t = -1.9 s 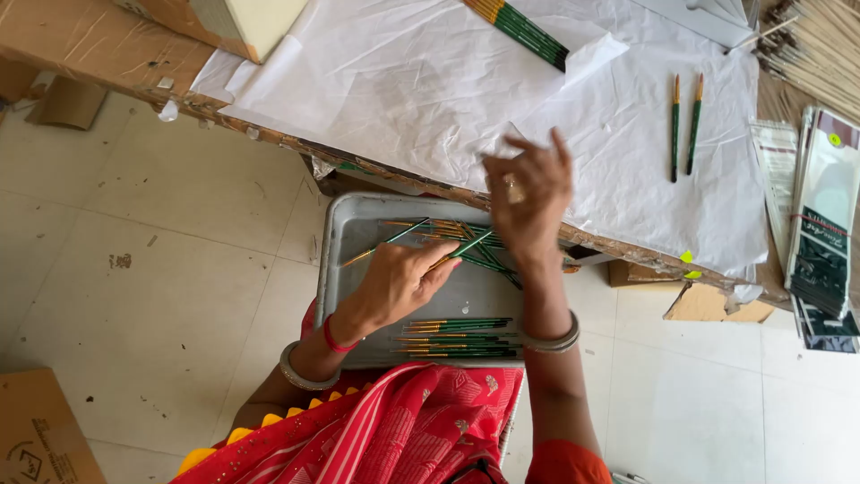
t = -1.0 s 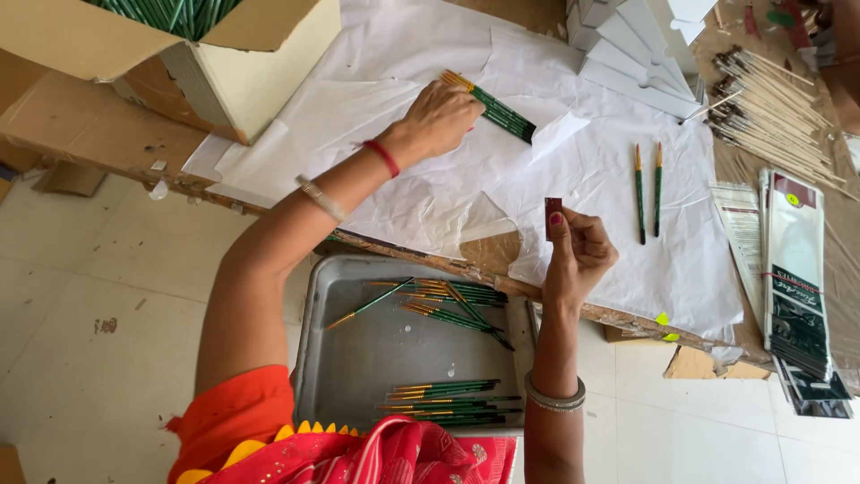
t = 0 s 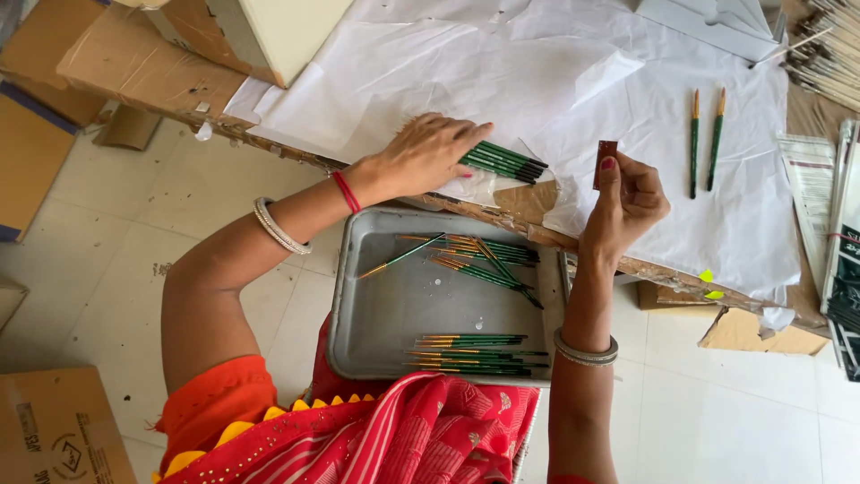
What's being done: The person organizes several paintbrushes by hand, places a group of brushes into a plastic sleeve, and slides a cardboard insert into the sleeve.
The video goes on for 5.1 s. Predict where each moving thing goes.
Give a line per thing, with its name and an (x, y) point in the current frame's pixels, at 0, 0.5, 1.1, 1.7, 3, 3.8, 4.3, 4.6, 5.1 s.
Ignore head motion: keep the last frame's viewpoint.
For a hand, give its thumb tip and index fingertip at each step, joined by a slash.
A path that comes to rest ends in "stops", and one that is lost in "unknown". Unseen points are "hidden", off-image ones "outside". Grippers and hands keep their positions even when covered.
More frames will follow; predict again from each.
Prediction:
small rectangular metal blade: (606, 163) (607, 163) (607, 163) (503, 240) (443, 252) (445, 252) (468, 240) (571, 154) (579, 204)
green paintbrush with gold ferrule: (481, 167) (472, 163) (464, 187) (450, 216) (446, 220) (448, 225) (471, 222) (480, 258) (479, 242)
green paintbrush with gold ferrule: (484, 163) (459, 150) stops
green paintbrush with gold ferrule: (486, 160) (461, 145) stops
green paintbrush with gold ferrule: (488, 156) (465, 142) stops
green paintbrush with gold ferrule: (490, 152) (469, 138) stops
green paintbrush with gold ferrule: (492, 148) (473, 134) stops
left hand: (470, 174)/(490, 123) (445, 161)/(440, 148) (424, 175)/(422, 166) (430, 246)/(426, 243) (430, 250)/(422, 249) (433, 255)/(424, 255) (438, 259)/(428, 256) (446, 287)/(451, 285) (440, 267)/(450, 288)
right hand: (610, 159)/(612, 158) (611, 160)/(613, 158) (611, 160)/(613, 161) (503, 243)/(506, 244) (445, 254)/(448, 252) (451, 258)/(453, 253) (472, 240)/(473, 238) (573, 159)/(571, 161) (580, 205)/(580, 209)

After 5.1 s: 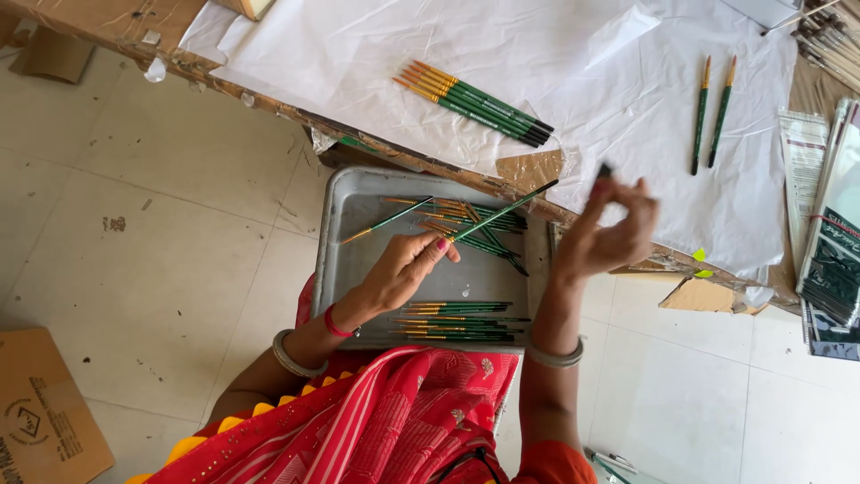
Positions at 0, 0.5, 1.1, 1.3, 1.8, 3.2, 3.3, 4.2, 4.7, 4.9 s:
small rectangular metal blade: (603, 179) (663, 153) (646, 163) (648, 162) (648, 161) (498, 206) (500, 202) stops
green paintbrush with gold ferrule: (492, 218) (516, 263) (491, 256) (491, 256) (491, 256) hidden hidden hidden hidden hidden
green paintbrush with gold ferrule: (466, 113) (466, 113) (466, 113) (477, 118) (490, 172) (475, 206) (474, 203) stops
left hand: (445, 242)/(453, 263) (458, 284)/(465, 290) (446, 114)/(459, 98) (424, 99)/(432, 89) (443, 173)/(442, 162) (446, 233)/(447, 216) stops
right hand: (604, 180)/(604, 185) (669, 152)/(665, 158) (654, 158)/(655, 158) (655, 158)/(656, 157) (655, 156)/(656, 156) (500, 211)/(503, 209) (498, 210)/(501, 211) stops

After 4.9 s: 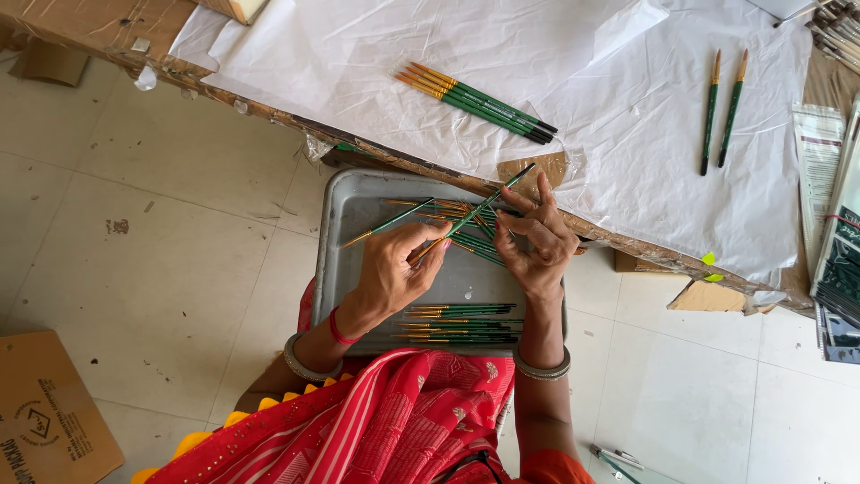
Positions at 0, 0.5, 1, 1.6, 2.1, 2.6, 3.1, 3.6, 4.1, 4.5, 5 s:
small rectangular metal blade: (504, 208) (498, 209) (511, 205) (502, 210) (504, 209) (501, 210) (501, 208) (504, 206) (502, 211) (462, 197) (615, 156)
green paintbrush with gold ferrule: (474, 212) (472, 212) (478, 209) (478, 210) (478, 212) (476, 212) (474, 211) (475, 211) (474, 212) (509, 245) (475, 232)
left hand: (445, 241)/(445, 227) (443, 241)/(445, 226) (445, 238)/(453, 230) (446, 238)/(452, 230) (447, 238)/(453, 228) (446, 239)/(451, 226) (446, 240)/(450, 225) (445, 240)/(450, 225) (444, 238)/(452, 226) (471, 269)/(464, 261) (434, 256)/(428, 250)
right hand: (497, 218)/(499, 221) (495, 217)/(497, 222) (509, 213)/(512, 216) (499, 220)/(499, 220) (498, 218)/(501, 221) (497, 218)/(498, 221) (497, 216)/(500, 219) (495, 216)/(500, 219) (501, 216)/(505, 220) (481, 198)/(480, 200) (620, 156)/(622, 153)

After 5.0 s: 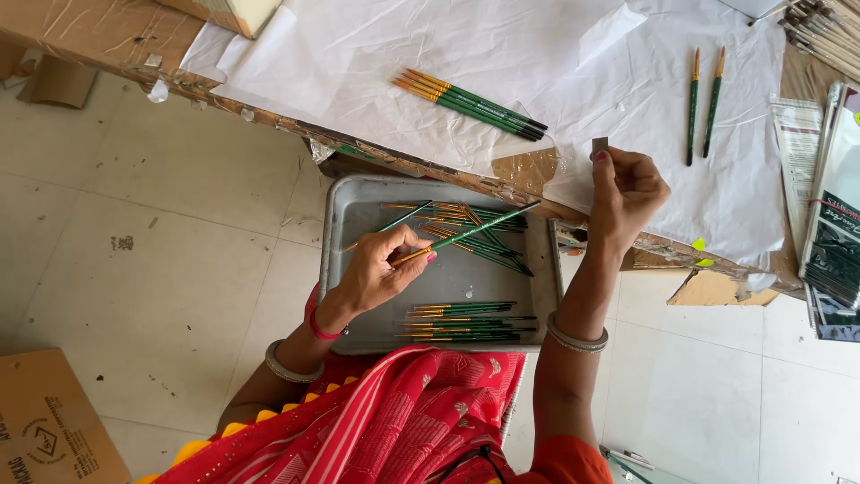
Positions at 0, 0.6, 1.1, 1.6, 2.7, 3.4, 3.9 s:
green paintbrush with gold ferrule: (468, 233) (240, 150) stops
green paintbrush with gold ferrule: (465, 112) (465, 112) (465, 112) (489, 123) (472, 196) (473, 197) (471, 190)
left hand: (428, 257)/(422, 251) (438, 101)/(439, 93) (409, 98)/(417, 88) (423, 93)/(431, 87) (433, 214)/(431, 202) (432, 213)/(429, 204) (424, 206)/(426, 201)

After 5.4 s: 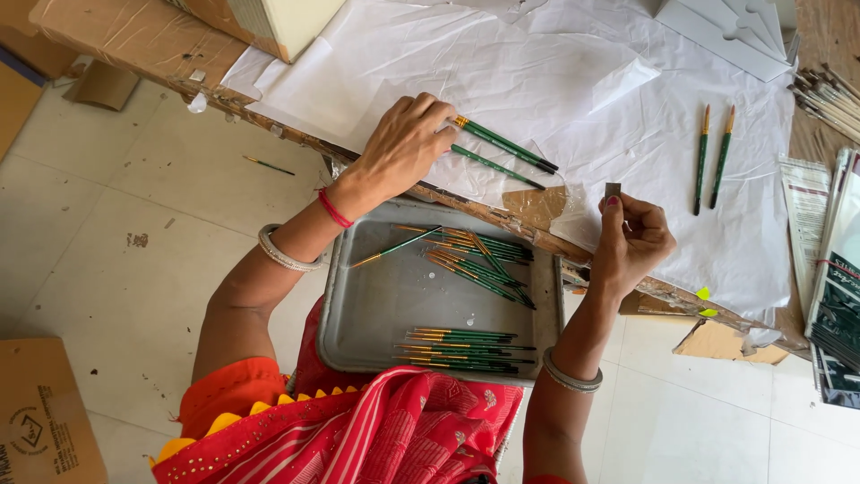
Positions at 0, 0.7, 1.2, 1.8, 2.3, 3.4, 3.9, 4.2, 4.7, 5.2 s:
small rectangular metal blade: (611, 199) (509, 252) (465, 246) (518, 242) (481, 238) (502, 219) (621, 207) stops
green paintbrush with gold ferrule: (486, 163) (476, 226) (470, 229) (461, 230) (462, 230) (463, 232) hidden hidden hidden hidden
green paintbrush with gold ferrule: (496, 144) (496, 144) (496, 144) (496, 144) (496, 144) (496, 144) (496, 144) (496, 147) (491, 213) (488, 219)
left hand: (444, 143)/(447, 136) (446, 248)/(446, 243) (444, 252)/(442, 245) (441, 251)/(438, 243) (441, 250)/(437, 241) (442, 254)/(439, 244) (450, 151)/(461, 140) (453, 127)/(456, 124) (447, 211)/(452, 204) (441, 231)/(444, 222)
right hand: (615, 199)/(618, 197) (510, 256)/(512, 253) (466, 255)/(469, 247) (515, 249)/(519, 244) (484, 242)/(489, 232) (497, 226)/(500, 218) (628, 208)/(630, 202) (628, 208)/(630, 203) (631, 204)/(630, 203) (623, 208)/(624, 206)

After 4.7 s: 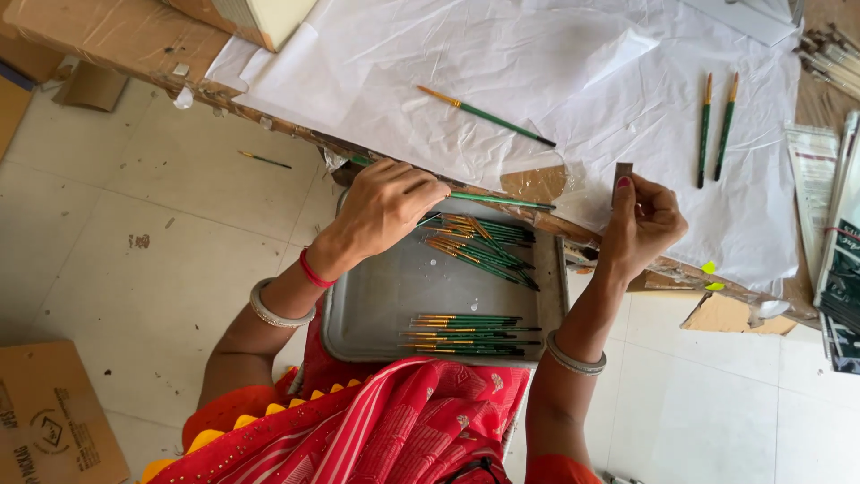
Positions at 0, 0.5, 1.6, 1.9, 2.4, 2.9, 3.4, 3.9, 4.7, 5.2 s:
small rectangular metal blade: (622, 181) (616, 184) (491, 207) (490, 207) (488, 206) (488, 205) (487, 206) (492, 204) (563, 156) (595, 169)
green paintbrush with gold ferrule: (481, 198) (478, 204) (454, 216) (454, 216) (453, 215) (452, 217) (451, 219) (452, 220) (476, 271) (462, 227)
left hand: (438, 197)/(442, 190) (433, 218)/(436, 209) (428, 244)/(426, 237) (428, 245)/(425, 238) (427, 244)/(423, 240) (426, 244)/(423, 240) (426, 245)/(422, 240) (428, 247)/(421, 244) (446, 293)/(440, 285) (430, 255)/(428, 245)
right hand: (627, 181)/(627, 180) (620, 185)/(620, 184) (490, 214)/(491, 206) (490, 213)/(491, 206) (486, 216)/(487, 211) (487, 212)/(488, 207) (487, 216)/(487, 209) (492, 216)/(491, 211) (568, 156)/(564, 161) (599, 165)/(598, 163)

